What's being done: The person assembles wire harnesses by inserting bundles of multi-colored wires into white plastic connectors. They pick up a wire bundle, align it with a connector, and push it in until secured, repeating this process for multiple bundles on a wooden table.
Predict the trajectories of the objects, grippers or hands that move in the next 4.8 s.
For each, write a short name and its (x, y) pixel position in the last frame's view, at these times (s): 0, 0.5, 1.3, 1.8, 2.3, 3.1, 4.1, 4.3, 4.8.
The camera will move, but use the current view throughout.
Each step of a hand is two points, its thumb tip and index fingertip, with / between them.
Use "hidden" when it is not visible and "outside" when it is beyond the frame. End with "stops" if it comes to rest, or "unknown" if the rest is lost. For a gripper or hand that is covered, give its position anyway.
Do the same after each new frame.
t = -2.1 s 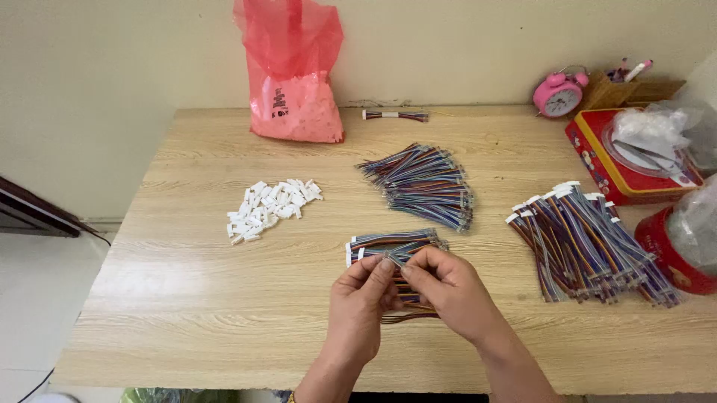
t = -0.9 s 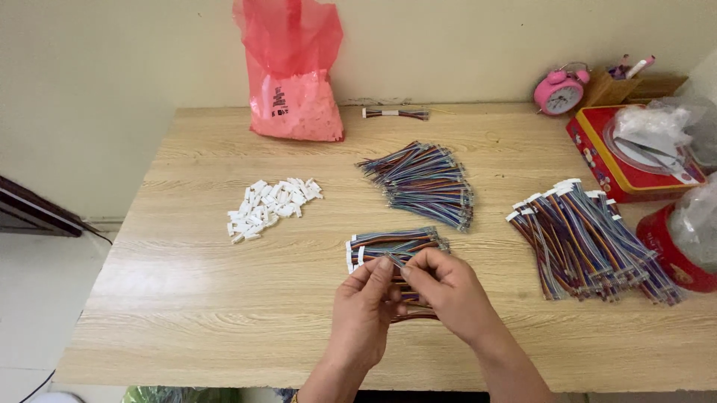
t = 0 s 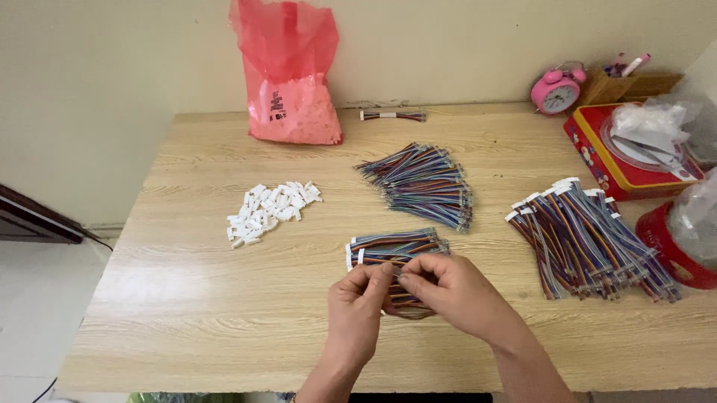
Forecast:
multi-colored wire bundle with white connector: (403, 296) (403, 295) (402, 284) (397, 279) (401, 298) (403, 303) (403, 303) (405, 310) (414, 321)
left hand: (387, 267)/(395, 282) (384, 267)/(391, 280) (386, 274)/(394, 278) (379, 267)/(388, 272) (378, 268)/(388, 275) (384, 270)/(391, 277) (378, 276)/(389, 269) (383, 273)/(390, 284) (357, 272)/(365, 266)

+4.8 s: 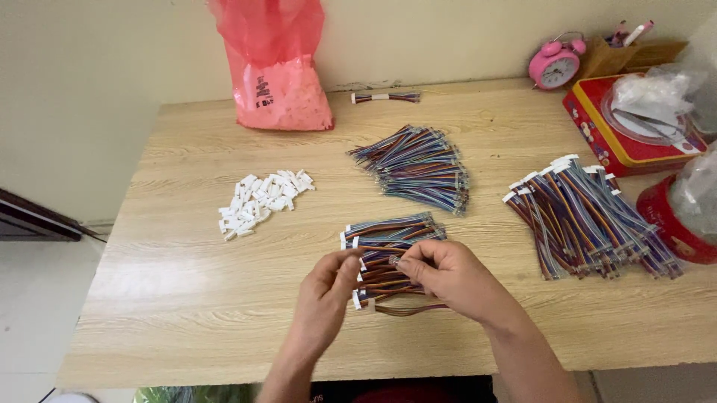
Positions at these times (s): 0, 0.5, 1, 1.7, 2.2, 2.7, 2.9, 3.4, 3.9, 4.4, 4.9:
multi-colored wire bundle with white connector: (412, 308) (412, 311) (404, 304) (397, 297) (393, 297) (388, 292) stops
left hand: (353, 261)/(362, 254) (365, 312)/(370, 318) (372, 285)/(378, 290) (359, 273)/(369, 279) (358, 271)/(373, 275) (359, 271)/(373, 274) (358, 270)/(373, 273) (365, 274)/(379, 279) (364, 276)/(373, 282) (368, 277)/(382, 281) (371, 278)/(385, 280)
right hand: (401, 264)/(401, 274) (402, 262)/(404, 273) (395, 270)/(398, 280) (384, 279)/(390, 290) (380, 279)/(390, 291) (384, 279)/(392, 287) (383, 280)/(391, 287) (384, 278)/(395, 286) (386, 281)/(395, 287) stops

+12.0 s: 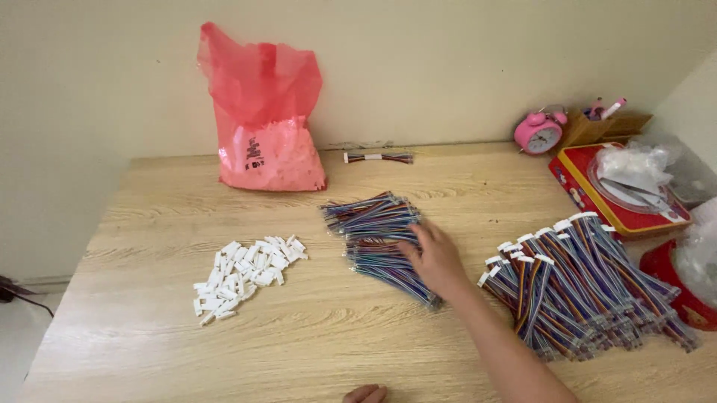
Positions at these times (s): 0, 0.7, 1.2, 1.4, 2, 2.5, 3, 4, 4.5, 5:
multi-colored wire bundle: hidden (369, 196) (403, 205) (379, 295) (379, 342) (378, 345) (413, 351) (413, 347) (416, 352) (425, 371)
right hand: (397, 246)/(411, 223) (389, 196)/(392, 193) (421, 218)/(427, 223) (425, 318)/(419, 321) (439, 365)/(433, 368) (438, 360)/(430, 364) (469, 356)/(459, 361) (402, 373)/(394, 372) (404, 369)/(402, 375) (409, 387)/(411, 388)

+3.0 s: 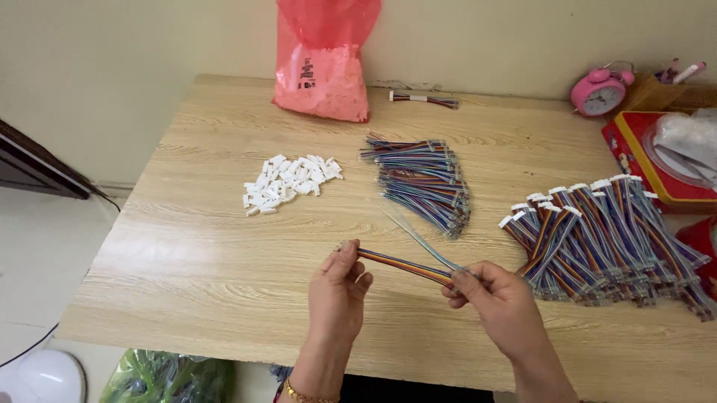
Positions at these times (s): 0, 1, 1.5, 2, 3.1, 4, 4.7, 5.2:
multi-colored wire bundle: (412, 264) (412, 260) (414, 263) (419, 278) (413, 269) (402, 254) (401, 249) (415, 262)
left hand: (348, 247)/(354, 246) (391, 264)/(396, 271) (389, 271)/(395, 267) (384, 275)/(395, 274) (376, 293)/(388, 262) (321, 186)/(304, 179) (378, 279)/(382, 271) (383, 285)/(392, 272)
right hand: (462, 276)/(452, 282) (399, 278)/(393, 280) (402, 277)/(399, 283) (403, 287)/(404, 290) (400, 280)/(397, 287) (391, 267)/(388, 272) (389, 260)/(385, 264) (403, 274)/(397, 280)

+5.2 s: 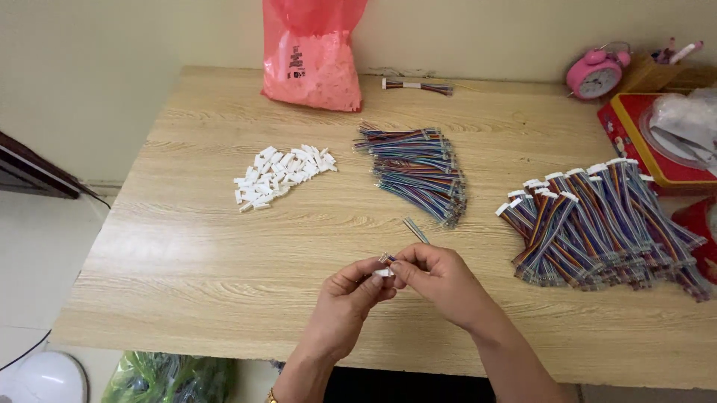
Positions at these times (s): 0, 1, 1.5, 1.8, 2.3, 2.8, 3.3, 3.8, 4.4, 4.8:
multi-colored wire bundle: (410, 253) (433, 282) (435, 285) (437, 284) (438, 284) (438, 280) stops
right hand: (398, 266)/(393, 271) (404, 289)/(408, 290) (402, 288)/(410, 289) (402, 287)/(409, 290) (403, 285)/(406, 284) (404, 283)/(409, 290) stops

